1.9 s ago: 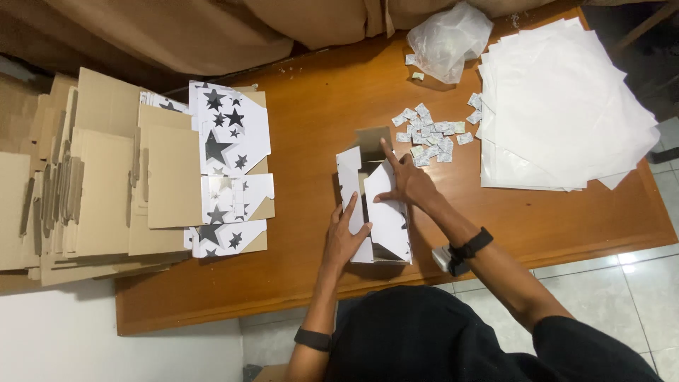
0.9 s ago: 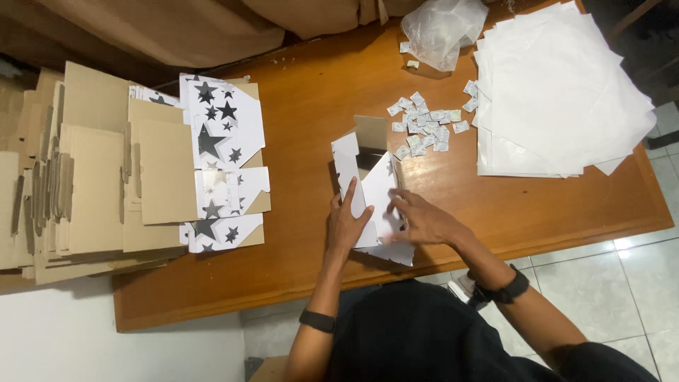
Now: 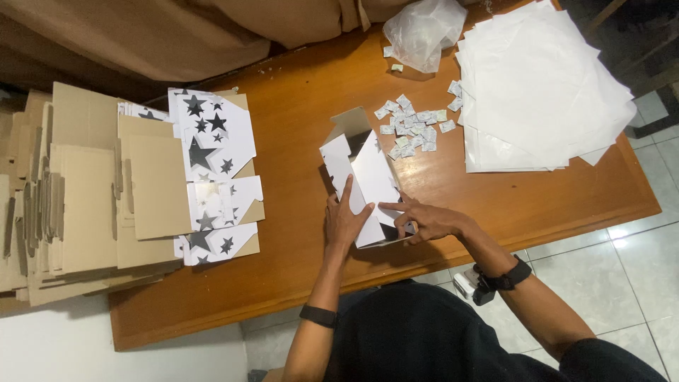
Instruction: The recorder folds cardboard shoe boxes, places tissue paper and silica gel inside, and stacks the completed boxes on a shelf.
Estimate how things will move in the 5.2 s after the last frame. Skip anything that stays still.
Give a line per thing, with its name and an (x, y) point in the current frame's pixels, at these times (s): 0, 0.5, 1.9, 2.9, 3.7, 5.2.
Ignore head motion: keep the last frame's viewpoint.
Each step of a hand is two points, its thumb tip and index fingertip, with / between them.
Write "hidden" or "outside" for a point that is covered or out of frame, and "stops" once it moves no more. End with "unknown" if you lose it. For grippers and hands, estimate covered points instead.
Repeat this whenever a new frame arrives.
white shoe box with black stars: (365, 186) (365, 186) (371, 184) (373, 187) (369, 201) (379, 214)
left hand: (375, 207)/(349, 177) (377, 211)/(352, 178) (374, 199)/(357, 175) (372, 203)/(355, 174) (374, 213)/(347, 185) (368, 197)/(337, 184)
right hand: (410, 247)/(410, 241) (393, 240)/(398, 234) (385, 212)/(395, 200) (391, 210)/(405, 201) (380, 223)/(392, 193) (394, 187)/(366, 186)

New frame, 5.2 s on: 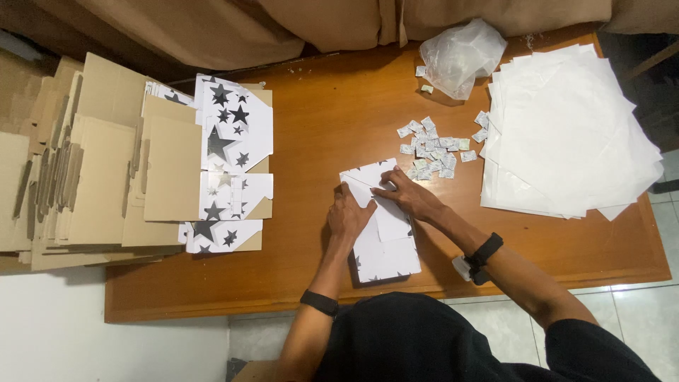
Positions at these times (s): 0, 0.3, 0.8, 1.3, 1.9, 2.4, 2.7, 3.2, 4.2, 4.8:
white shoe box with black stars: (380, 222) (380, 221) (383, 217) (387, 216) (390, 211) (374, 196) (361, 205) (360, 217) (380, 204) (415, 228)
left hand: (372, 203)/(343, 185) (374, 201)/(344, 185) (376, 198)/(347, 183) (376, 191)/(341, 168) (375, 172)/(353, 157) (332, 219)/(305, 192) (333, 256)/(303, 222) (339, 264)/(302, 231) (348, 245)/(337, 222) (478, 276)/(463, 239)
right hand: (400, 197)/(372, 192) (385, 202)/(370, 190) (394, 204)/(404, 173) (414, 206)/(426, 185) (428, 220)/(428, 222) (421, 219)/(442, 189) (417, 238)/(430, 223) (407, 255)/(430, 211) (435, 237)/(456, 205) (565, 284)/(597, 260)

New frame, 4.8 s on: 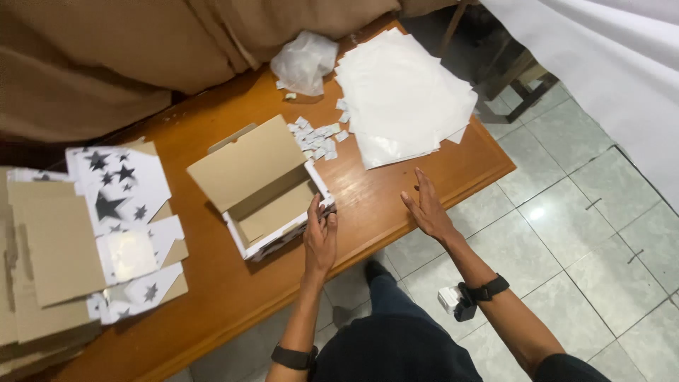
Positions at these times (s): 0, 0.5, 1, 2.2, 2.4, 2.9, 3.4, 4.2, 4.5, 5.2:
white tissue paper sheet: (404, 102) (404, 102) (370, 119) (353, 92) (344, 123) (322, 183) (294, 197) (283, 213) (272, 212) (285, 217)
left hand: (331, 214)/(316, 195) (346, 175)/(333, 161) (338, 137)/(327, 134) (324, 124)/(324, 118) (309, 140)/(309, 135) (269, 196)/(268, 190) (248, 242)/(230, 237) (239, 248)/(233, 248) (234, 242)/(212, 237) (281, 245)/(262, 225)
right hand: (402, 193)/(418, 168) (407, 168)/(418, 150) (392, 134)/(404, 126) (388, 122)/(401, 99) (383, 126)/(408, 92) (369, 133)/(369, 131) (344, 158)/(347, 164) (328, 175)/(336, 174) (311, 187)/(310, 163) (302, 232)/(286, 202)

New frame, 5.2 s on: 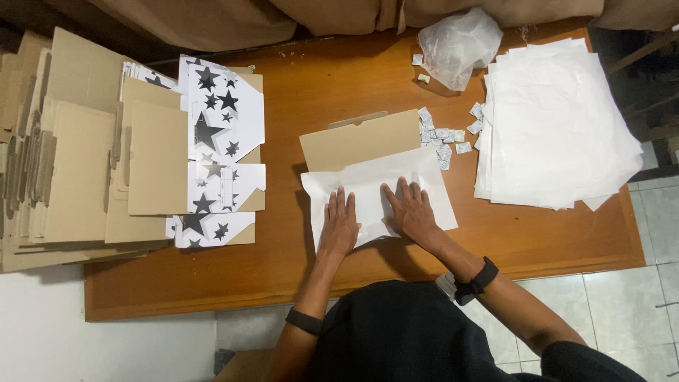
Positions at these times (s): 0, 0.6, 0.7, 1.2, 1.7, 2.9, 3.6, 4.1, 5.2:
white tissue paper sheet: (377, 199) (368, 209) (368, 209) (371, 212) (374, 206) (402, 195) stops
small silica gel packet: hidden hidden hidden hidden hidden (483, 135) (490, 137) (516, 132) (403, 197)
left hand: (360, 224)/(350, 195) (356, 221)/(349, 191) (355, 228)/(348, 190) (357, 237)/(350, 193) (361, 220)/(356, 188) (474, 151)/(462, 140) (479, 141)/(478, 135) (500, 140)/(500, 134) (397, 200)/(392, 196)
right hand: (385, 221)/(384, 185) (390, 214)/(377, 189) (391, 206)/(376, 185) (397, 214)/(385, 181) (390, 208)/(389, 184) (491, 143)/(490, 131) (485, 140)/(490, 140) (507, 143)/(507, 136) (409, 195)/(407, 186)

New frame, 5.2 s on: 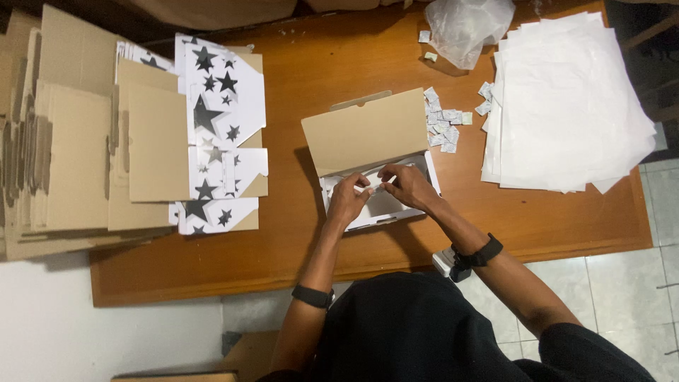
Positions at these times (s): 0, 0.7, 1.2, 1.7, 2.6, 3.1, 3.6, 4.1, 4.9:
white shoe box with black stars: (371, 164) (375, 172) (383, 185) (385, 183) (379, 177) (379, 178) (379, 178) (375, 182) (375, 182)
left hand: (372, 190)/(367, 186) (326, 153)/(302, 137) (306, 160)/(317, 159) (346, 212)/(343, 193) (365, 216)/(371, 206) (367, 220)/(371, 208) stops
right hand: (383, 185)/(382, 176) (418, 136)/(448, 105) (452, 135)/(441, 134) (426, 197)/(432, 180) (407, 210)/(395, 204) (402, 217)/(395, 208) (404, 213)/(391, 207) (397, 221)/(388, 208) (399, 220)/(396, 206)

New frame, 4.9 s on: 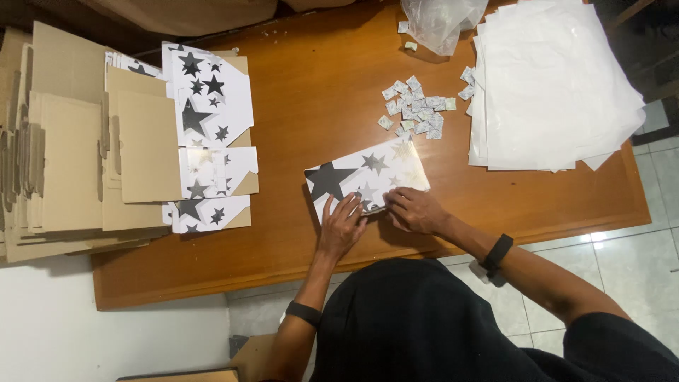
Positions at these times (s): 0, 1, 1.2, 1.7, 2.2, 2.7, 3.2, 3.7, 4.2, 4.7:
white shoe box with black stars: (367, 181) (361, 184) (357, 186) (367, 197) (322, 317) outside outside hidden hidden hidden
left hand: (363, 219)/(361, 207) (406, 231)/(390, 216) (417, 227)/(383, 212) (404, 233)/(359, 233) (370, 345)/(319, 366) outside outside unknown
right hand: (392, 214)/(387, 202) (419, 159)/(404, 132) (417, 167)/(407, 130) (419, 216)/(399, 179) (382, 308)/(348, 275) outside outside outside unknown

